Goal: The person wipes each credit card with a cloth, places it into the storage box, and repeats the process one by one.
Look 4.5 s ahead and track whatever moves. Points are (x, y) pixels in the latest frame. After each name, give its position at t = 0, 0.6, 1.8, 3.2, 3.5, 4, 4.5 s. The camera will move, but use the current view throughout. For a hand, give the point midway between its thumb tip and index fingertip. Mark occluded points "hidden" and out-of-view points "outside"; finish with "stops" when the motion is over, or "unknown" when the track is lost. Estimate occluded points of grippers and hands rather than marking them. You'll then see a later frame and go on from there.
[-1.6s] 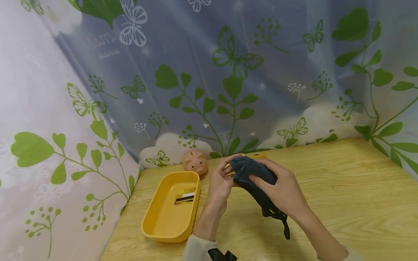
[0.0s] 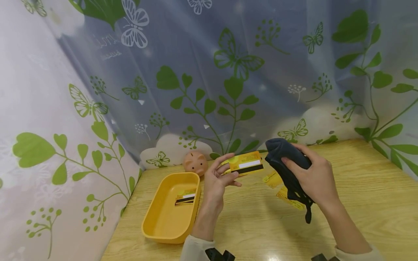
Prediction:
dark blue cloth: (288, 166) (261, 177) (261, 178) (291, 166) (300, 171) (314, 175) (319, 176)
yellow credit card: (246, 163) (244, 165) (244, 165) (240, 161) (219, 162) (186, 173) (179, 187)
left hand: (235, 162) (239, 163) (239, 163) (229, 160) (211, 161) (180, 171) (173, 183)
right hand: (280, 151) (256, 162) (256, 163) (284, 152) (291, 156) (303, 160) (310, 161)

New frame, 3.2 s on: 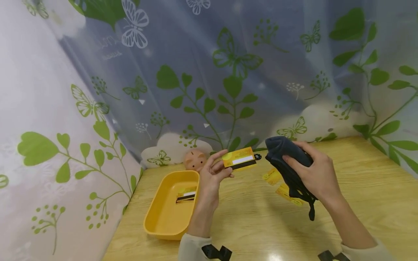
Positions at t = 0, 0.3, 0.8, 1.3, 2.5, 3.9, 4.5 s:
dark blue cloth: (289, 163) (298, 168) (311, 172) (317, 173) (312, 173) (308, 168) (306, 165)
yellow credit card: (239, 159) (218, 159) (186, 170) (180, 185) (185, 193) hidden (186, 194)
left hand: (228, 158) (211, 159) (181, 169) (174, 181) (178, 186) (211, 167) (246, 171)
right hand: (282, 149) (290, 153) (301, 157) (308, 158) (302, 157) (299, 152) (298, 150)

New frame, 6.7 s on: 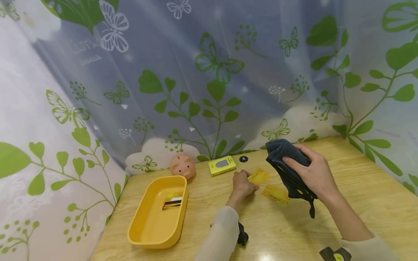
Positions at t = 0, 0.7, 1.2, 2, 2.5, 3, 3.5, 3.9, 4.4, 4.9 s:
dark blue cloth: (289, 167) (287, 168) (275, 171) (244, 178) (243, 179) (250, 173) (265, 166) (268, 164) (244, 177) (240, 180)
yellow credit card: (259, 178) (251, 168) (238, 167) hidden hidden (227, 163) (227, 162) (226, 160) hidden hidden
left hand: (253, 178) (245, 166) (234, 164) (234, 165) (230, 166) (225, 162) (220, 160) (221, 160) (227, 162) (228, 164)
right hand: (281, 151) (279, 152) (266, 156) (237, 161) (236, 163) (244, 158) (256, 151) (259, 148) (236, 161) (233, 165)

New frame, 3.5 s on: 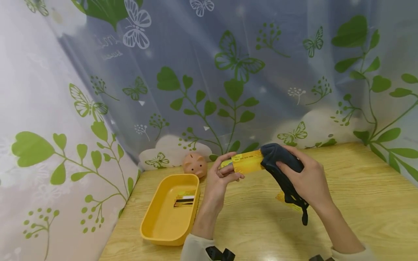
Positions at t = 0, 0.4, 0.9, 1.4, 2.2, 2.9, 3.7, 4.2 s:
dark blue cloth: (283, 170) (287, 167) (262, 179) (257, 182) (279, 172) (274, 173) (261, 180) (271, 174)
left hand: (237, 160) (237, 160) (243, 163) (244, 165) (241, 162) (240, 161) (245, 163) (241, 161)
right hand: (275, 153) (279, 150) (254, 163) (250, 166) (270, 155) (265, 156) (253, 164) (264, 158)

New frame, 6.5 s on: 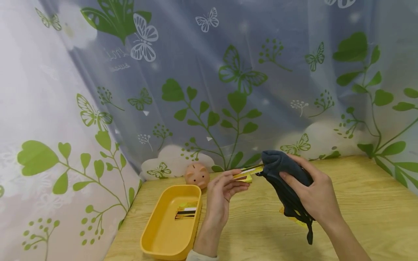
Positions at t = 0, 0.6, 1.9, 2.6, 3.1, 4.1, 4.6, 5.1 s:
dark blue cloth: (287, 180) (291, 177) (272, 187) (290, 180) (271, 187) (274, 187) (289, 181) (291, 179)
right hand: (278, 162) (283, 159) (264, 170) (281, 162) (264, 170) (266, 170) (280, 163) (282, 162)

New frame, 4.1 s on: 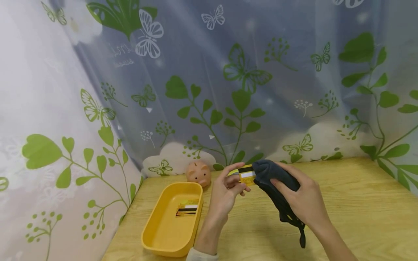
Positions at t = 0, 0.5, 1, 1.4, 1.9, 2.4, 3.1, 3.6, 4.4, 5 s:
dark blue cloth: (277, 186) (292, 181) (294, 179) (280, 184) (265, 191) (291, 184) (321, 187) (331, 190) (331, 194) (330, 196)
yellow credit card: (250, 174) (252, 173) (251, 171) (250, 172) (247, 175) (251, 174) (207, 175) (186, 188) (187, 203) (187, 208)
left hand: (243, 171) (239, 170) (238, 169) (240, 170) (244, 173) (239, 171) (198, 172) (178, 183) (180, 198) (178, 199)
right hand: (269, 169) (284, 163) (286, 161) (271, 167) (259, 175) (282, 167) (311, 167) (318, 171) (320, 175) (319, 176)

